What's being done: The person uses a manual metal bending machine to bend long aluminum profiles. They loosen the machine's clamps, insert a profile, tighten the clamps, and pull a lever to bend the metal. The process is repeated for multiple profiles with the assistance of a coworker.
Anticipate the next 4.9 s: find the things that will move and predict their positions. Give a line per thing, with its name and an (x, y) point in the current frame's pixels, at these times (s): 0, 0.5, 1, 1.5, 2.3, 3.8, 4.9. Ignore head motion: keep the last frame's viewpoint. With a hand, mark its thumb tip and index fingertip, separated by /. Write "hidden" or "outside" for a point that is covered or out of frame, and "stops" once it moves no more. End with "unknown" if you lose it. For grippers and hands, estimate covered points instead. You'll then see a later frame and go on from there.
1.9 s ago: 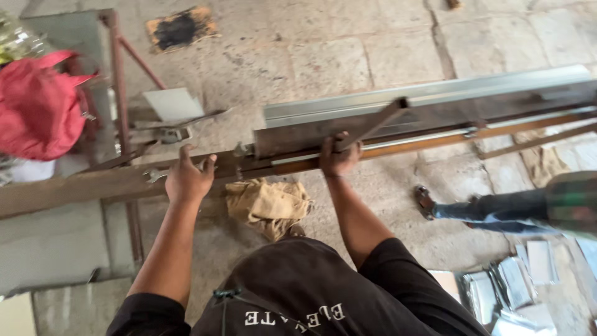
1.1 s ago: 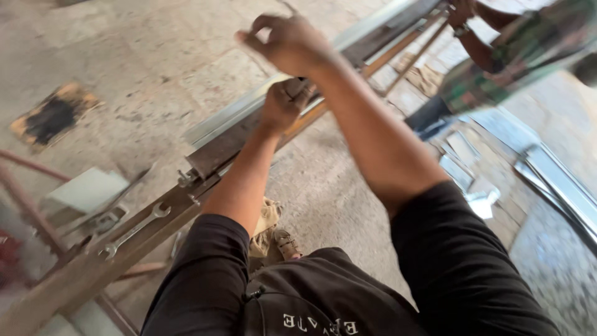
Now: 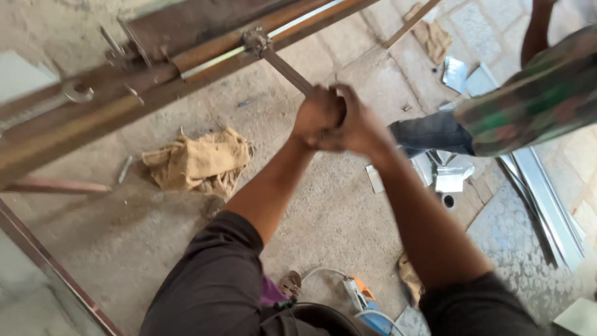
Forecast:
long rusty bending bar with lever handles: (322, 19) (383, 13) outside (128, 143) (107, 154) outside outside
steel open-ended wrench: (39, 107) (39, 107) (39, 107) (39, 107) (39, 107) (39, 107) (10, 143)
left hand: (348, 119)/(341, 110) (311, 172)/(306, 170) (329, 162)/(328, 161) outside (119, 160)/(135, 164) (98, 211)/(94, 193) (63, 157)/(65, 163)
right hand: (310, 145)/(335, 85) (300, 166)/(316, 144) (332, 141)/(326, 147) outside (334, 135)/(333, 149) outside/(19, 166) (270, 148)/(267, 147)

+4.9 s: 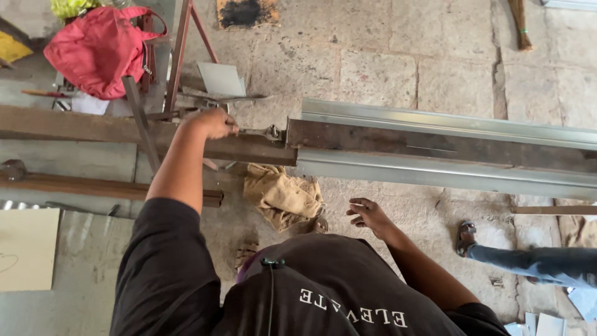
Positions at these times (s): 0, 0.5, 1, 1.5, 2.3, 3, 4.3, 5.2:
steel open-ended wrench: (248, 132) (249, 138) (290, 162) (300, 149) (264, 151) (248, 114) (211, 137) (211, 137)
left hand: (237, 130)/(234, 133) (240, 137)/(232, 149) (331, 154)/(335, 168) (292, 171)/(298, 168) (190, 141)/(192, 148) (227, 120)/(231, 120) (285, 142)/(283, 126) (253, 113)/(251, 118)
right hand: (353, 205)/(351, 202) (358, 205)/(356, 201) (321, 160)/(315, 169) (320, 161)/(315, 165) (244, 190)/(225, 190) (237, 127)/(242, 108) (305, 146)/(315, 120) (336, 149)/(338, 138)

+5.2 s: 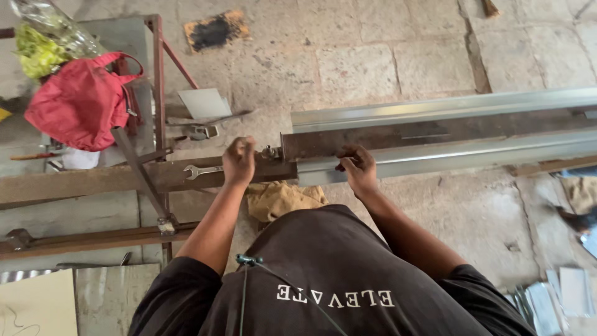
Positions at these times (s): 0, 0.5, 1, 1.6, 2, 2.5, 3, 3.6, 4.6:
left hand: (254, 139)/(253, 143) (251, 141)/(251, 141) (245, 144)/(245, 154) (248, 147)/(242, 147) (235, 147)/(236, 153) (234, 146)/(235, 146) (237, 146)/(237, 142) (243, 148)/(241, 145) (241, 147)/(246, 150)
right hand: (343, 159)/(343, 148) (360, 157)/(357, 149) (364, 153)/(361, 146) (370, 155)/(366, 148) (372, 157)/(368, 150) (372, 156)/(369, 150) (372, 156)/(368, 149) (372, 155)/(368, 149) (376, 163)/(372, 156)

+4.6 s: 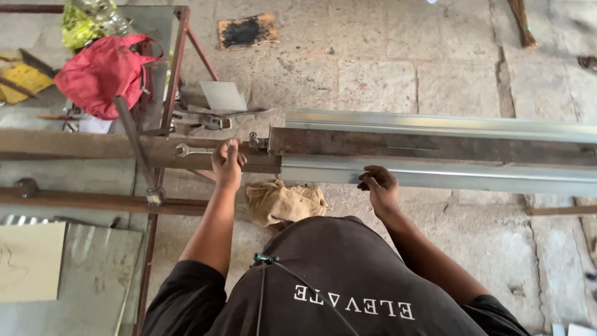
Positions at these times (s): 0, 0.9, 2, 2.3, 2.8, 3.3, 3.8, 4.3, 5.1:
long silver sheet-metal profile: (457, 175) (457, 175) (511, 236) (518, 303) outside outside outside outside hidden
left hand: (233, 141)/(240, 145) (324, 201)/(322, 215) (356, 217)/(349, 212) (370, 269)/(362, 264) (324, 275)/(324, 279) (544, 317)/(538, 315) outside/(431, 321) (421, 313)/(416, 295) (309, 326)/(305, 324)
right hand: (367, 177)/(365, 170) (478, 214)/(460, 217) (529, 239)/(518, 236) (524, 313)/(515, 309) outside outside outside outside (433, 327)/(429, 314)

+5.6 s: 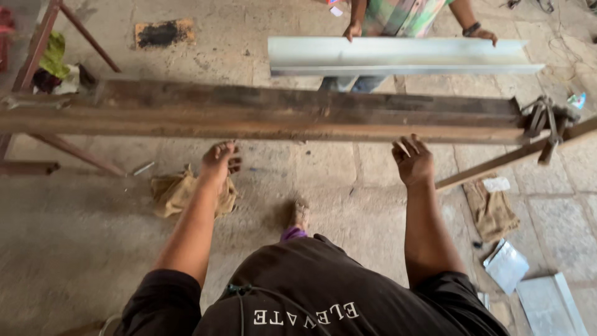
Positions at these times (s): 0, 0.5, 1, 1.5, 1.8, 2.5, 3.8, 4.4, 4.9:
long silver sheet-metal profile: (399, 56) (399, 56) (399, 56) (399, 56) (399, 56) (399, 56) (313, 149) (330, 141) (322, 123)
dark steel clamping beam: (306, 101) (311, 91) (318, 96) (319, 104) (320, 103) (324, 109) (318, 110) stops
left hand: (229, 148)/(232, 149) (227, 79)/(232, 87) (220, 79)/(235, 87) (224, 86)/(239, 93) (220, 84)/(236, 91) (249, 112)/(246, 113) (256, 144)/(246, 138) (251, 143)/(249, 126) (175, 124)/(179, 122)
right hand: (418, 142)/(412, 134) (419, 90)/(414, 100) (439, 80)/(430, 90) (440, 83)/(428, 87) (436, 84)/(429, 88) (422, 105)/(431, 99) (387, 147)/(396, 143) (375, 144)/(391, 124) (251, 132)/(254, 110)

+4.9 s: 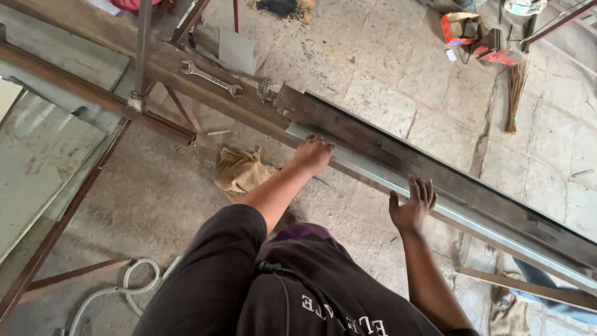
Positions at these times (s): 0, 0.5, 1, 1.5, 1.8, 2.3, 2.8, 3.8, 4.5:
long rusty bending bar with lever handles: (19, 58) (19, 58) (19, 58) (19, 8) outside (66, 18) (111, 25) (232, 72) (342, 127)
long silver sheet-metal profile: (448, 208) (411, 188) stops
left hand: (329, 156)/(330, 152) (237, 198)/(234, 184) (124, 123)/(122, 123) (68, 19)/(54, 12) (66, 13)/(66, 17) (84, 36)/(86, 44) (123, 43)/(121, 50) (253, 78)/(254, 90) (208, 67)/(187, 44)
right hand: (394, 195)/(409, 179) (312, 194)/(307, 188) (203, 104)/(205, 108) (191, 78)/(194, 87) (196, 91)/(199, 86) (214, 74)/(221, 77) (273, 86)/(275, 98) (416, 162)/(417, 165) (316, 118)/(333, 101)

